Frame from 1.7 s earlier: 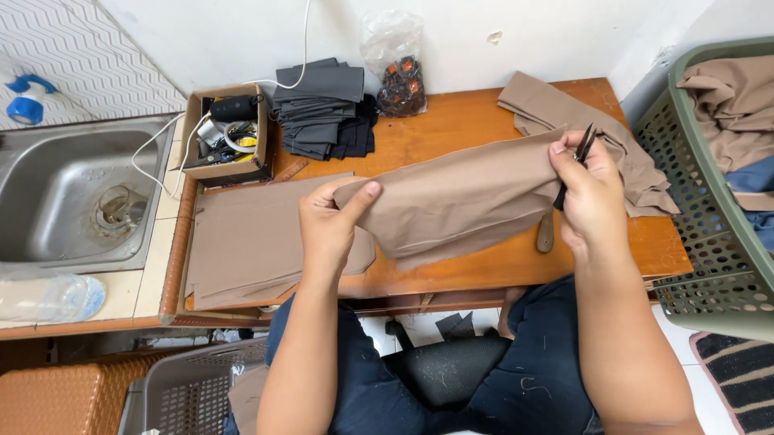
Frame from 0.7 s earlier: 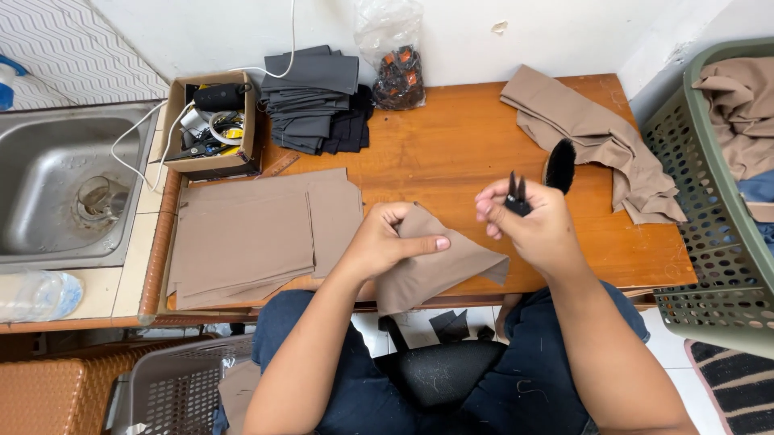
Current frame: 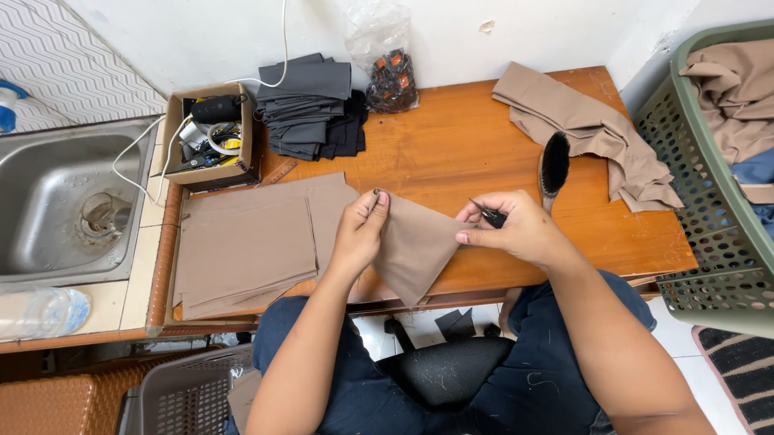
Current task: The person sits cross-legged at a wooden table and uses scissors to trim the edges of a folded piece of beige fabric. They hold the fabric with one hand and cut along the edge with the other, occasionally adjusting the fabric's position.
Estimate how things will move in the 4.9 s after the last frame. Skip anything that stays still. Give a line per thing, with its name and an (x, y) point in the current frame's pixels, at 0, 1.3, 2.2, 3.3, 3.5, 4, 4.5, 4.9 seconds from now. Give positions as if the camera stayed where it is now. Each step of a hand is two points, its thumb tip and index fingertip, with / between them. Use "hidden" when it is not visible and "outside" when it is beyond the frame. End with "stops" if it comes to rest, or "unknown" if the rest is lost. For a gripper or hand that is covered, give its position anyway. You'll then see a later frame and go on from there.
small black thread scissors: (490, 215) (478, 227) (450, 228) (450, 225) (448, 228) stops
left hand: (382, 194)/(391, 214) (434, 248)/(410, 236) (429, 236)/(401, 228) (445, 248)/(420, 227) (428, 239)/(403, 227) stops
right hand: (456, 241)/(456, 225) (450, 248)/(451, 240) (454, 212)/(443, 243) (458, 208)/(458, 244) (456, 212)/(459, 249) (451, 220)/(451, 246) (448, 224)/(450, 249) (454, 218)/(453, 248)

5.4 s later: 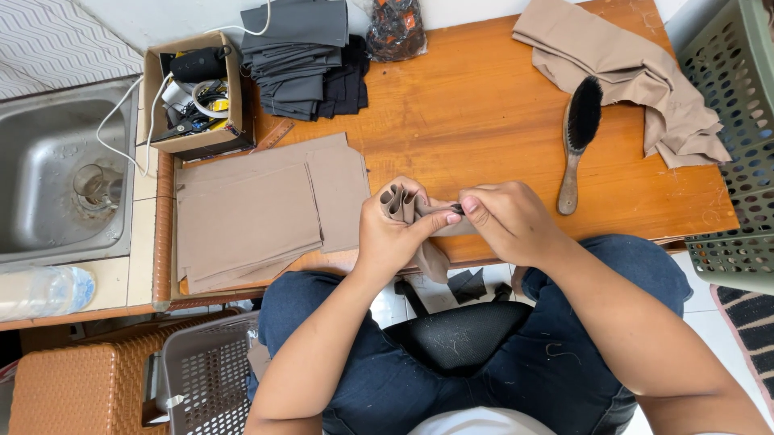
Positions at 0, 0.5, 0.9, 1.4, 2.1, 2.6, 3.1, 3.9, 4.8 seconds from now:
small black thread scissors: (460, 209) (487, 201) (506, 176) (500, 184) (462, 199) (457, 202) stops
left hand: (455, 214)/(426, 208) (457, 217)/(414, 202) (459, 217)/(427, 196) (454, 210)/(441, 197) (454, 203)/(448, 191) (452, 206)/(447, 193) stops
right hand: (467, 191)/(482, 229) (457, 201)/(455, 213) (480, 180)/(467, 179) (462, 192)/(461, 186) (473, 189)/(466, 218) (470, 189)/(477, 226) stops

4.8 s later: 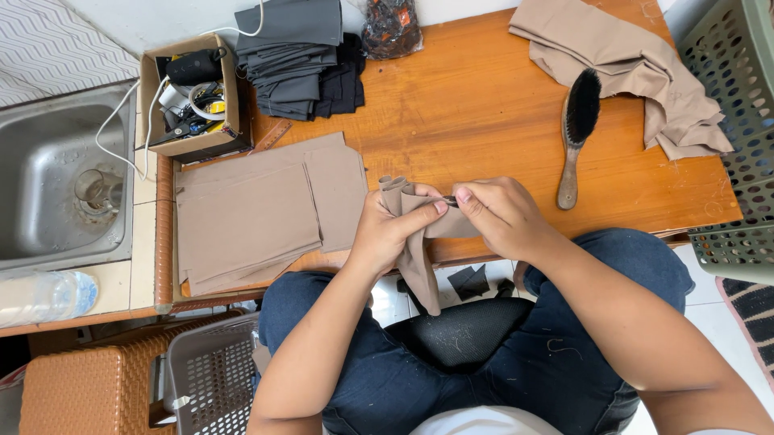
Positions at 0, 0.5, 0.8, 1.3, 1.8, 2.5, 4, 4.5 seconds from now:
small black thread scissors: (452, 201) (450, 201) (449, 202) (450, 201) (483, 193) (497, 180) (457, 201) (455, 204)
left hand: (445, 208)/(441, 195) (448, 211)/(444, 199) (449, 214)/(445, 202) (450, 214)/(446, 201) (432, 200)/(425, 195) (425, 203)/(416, 206) (452, 212)/(449, 199) (453, 213)/(449, 203)
right hand: (464, 183)/(479, 225) (462, 184)/(476, 225) (459, 187)/(475, 225) (460, 186)/(472, 223) (449, 205)/(458, 201) (466, 177)/(449, 175) (467, 183)/(470, 217) (467, 190)/(455, 215)

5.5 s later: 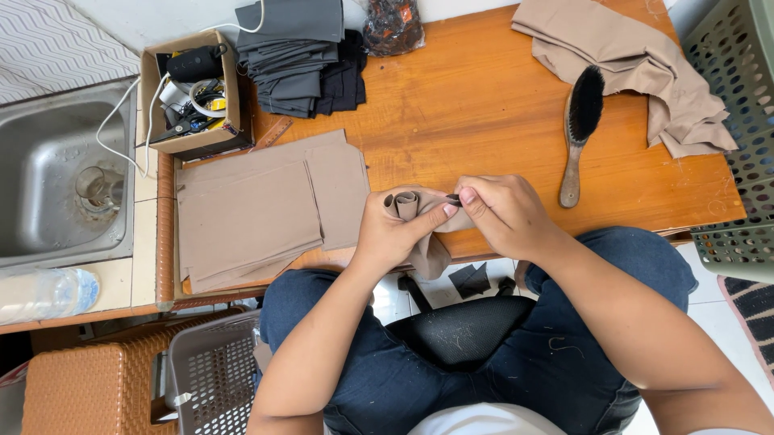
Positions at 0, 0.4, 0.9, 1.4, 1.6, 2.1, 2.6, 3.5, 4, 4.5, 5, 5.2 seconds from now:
small black thread scissors: (455, 199) (454, 199) (454, 198) (453, 199) (453, 198) (453, 199) (457, 193) (491, 199) (468, 192) (454, 202) stops
left hand: (456, 208)/(451, 194) (456, 209)/(451, 195) (456, 209)/(451, 196) (454, 210)/(449, 197) (454, 209)/(449, 196) (457, 209)/(452, 197) (458, 208)/(453, 195) (439, 194)/(428, 191) (454, 210)/(431, 187) (455, 213)/(440, 197) stops
right hand: (468, 185)/(456, 209) (467, 185)/(458, 210) (466, 185)/(456, 212) (467, 185)/(460, 212) (465, 185)/(463, 211) (463, 186)/(464, 211) (470, 179)/(464, 208) (455, 213)/(468, 214) (479, 179)/(465, 203) (466, 189)/(464, 216) stops

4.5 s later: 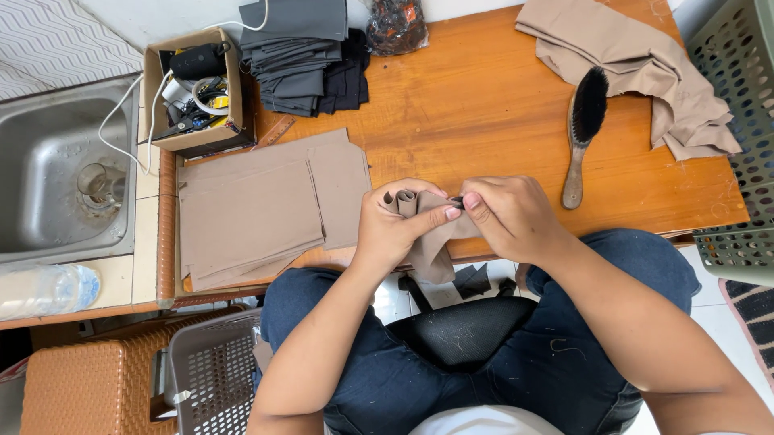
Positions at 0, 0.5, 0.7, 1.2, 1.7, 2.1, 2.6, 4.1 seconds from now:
small black thread scissors: (458, 202) (457, 201) (457, 201) (498, 192) (484, 185) (462, 194) (458, 193) (503, 191)
left hand: (459, 213)/(443, 196) (460, 213)/(444, 197) (460, 213)/(444, 196) (427, 193)/(426, 197) (449, 199)/(449, 200) (453, 198)/(452, 192) (452, 200)/(450, 196) (434, 193)/(428, 198)
right hand: (470, 189)/(467, 216) (469, 191)/(452, 204) (470, 191)/(455, 204) (459, 200)/(472, 206) (492, 171)/(469, 194) (477, 181)/(468, 208) (471, 182)/(471, 211) (467, 204)/(473, 206)

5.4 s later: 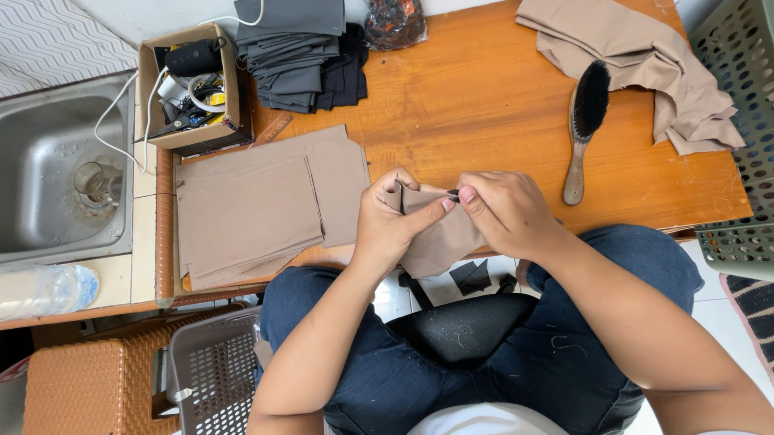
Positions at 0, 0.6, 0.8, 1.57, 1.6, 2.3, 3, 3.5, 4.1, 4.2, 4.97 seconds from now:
beige fabric piece: (435, 233) (436, 233) (436, 233) (440, 235) (440, 235) (442, 237) (444, 236) (445, 237) stops
small black thread scissors: (456, 195) (457, 195) (455, 196) (457, 194) (457, 194) (456, 198) (462, 193) (460, 195) (463, 195) (468, 194) (497, 191)
left hand: (453, 203)/(415, 199) (457, 205)/(421, 201) (458, 205)/(420, 201) (456, 206)/(421, 188) (457, 207)/(421, 188) (465, 212)/(434, 188) (456, 208)/(451, 205) (460, 207)/(457, 202) (464, 206)/(458, 199) (468, 207)/(461, 191) (422, 179)/(432, 186)
right hand: (466, 186)/(458, 203) (465, 180)/(473, 214) (464, 180)/(472, 214) (465, 177)/(481, 217) (465, 177)/(481, 216) (465, 182)/(470, 218) (472, 174)/(484, 215) (469, 178)/(483, 218) (473, 177)/(482, 219) (474, 176)/(474, 214) (456, 210)/(465, 199)

